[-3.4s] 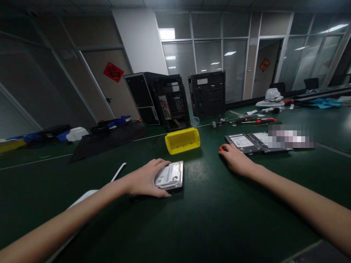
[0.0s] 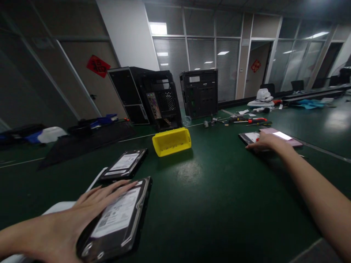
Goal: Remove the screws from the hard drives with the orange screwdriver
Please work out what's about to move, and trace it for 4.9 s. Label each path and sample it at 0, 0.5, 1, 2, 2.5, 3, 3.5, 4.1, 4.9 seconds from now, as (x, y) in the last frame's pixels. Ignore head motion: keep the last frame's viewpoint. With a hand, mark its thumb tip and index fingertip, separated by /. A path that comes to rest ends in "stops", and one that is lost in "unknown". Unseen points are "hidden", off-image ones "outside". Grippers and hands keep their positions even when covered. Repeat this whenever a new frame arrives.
orange and black screwdriver: hidden (257, 146) (234, 176) (219, 130) (215, 133) (215, 131) (210, 133) stops
hard drive with white label: hidden hidden (114, 200) (123, 191) (119, 193) stops
silver hard drive with white label: (254, 140) (252, 147) (223, 174) (218, 187) stops
right hand: (247, 146)/(259, 138) (244, 155)/(254, 142) (218, 188)/(227, 166) (220, 107)/(220, 118) (217, 112)/(216, 122) (216, 113)/(216, 121) (212, 114)/(210, 120) (216, 113)/(208, 124) (213, 111)/(208, 125)

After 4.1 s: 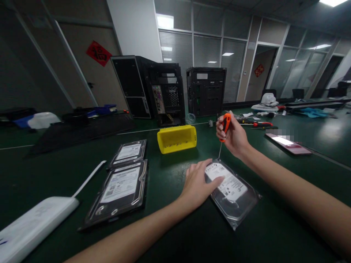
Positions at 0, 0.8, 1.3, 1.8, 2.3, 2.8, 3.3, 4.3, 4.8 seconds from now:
orange and black screwdriver: (224, 131) (222, 130) (221, 130) (222, 130) (233, 126) (226, 152) (229, 151) (242, 136) (272, 155)
right hand: (232, 110)/(222, 121) (230, 108)/(221, 123) (227, 107)/(219, 121) (229, 107)/(221, 120) (220, 135)/(221, 136) (221, 161)/(221, 159) (223, 162)/(220, 161) (229, 134)/(230, 139) (272, 127)/(279, 140)

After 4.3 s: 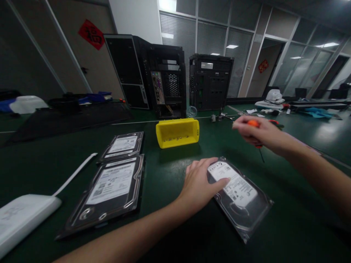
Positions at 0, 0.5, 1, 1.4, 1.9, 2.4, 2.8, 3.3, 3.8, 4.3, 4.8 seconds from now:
orange and black screwdriver: (256, 133) (296, 158) (300, 159) (303, 163) (298, 159) (303, 160) (301, 158) (296, 157) (296, 152) (319, 151) (298, 197)
right hand: (241, 130)/(240, 136) (300, 123)/(307, 140) (307, 125)/(305, 139) (345, 121)/(316, 140) (326, 126)/(307, 139) (343, 122)/(302, 136) (345, 123)/(298, 134) (318, 133)/(294, 135) (321, 127)/(288, 133) outside/(317, 124) (284, 210)/(273, 202)

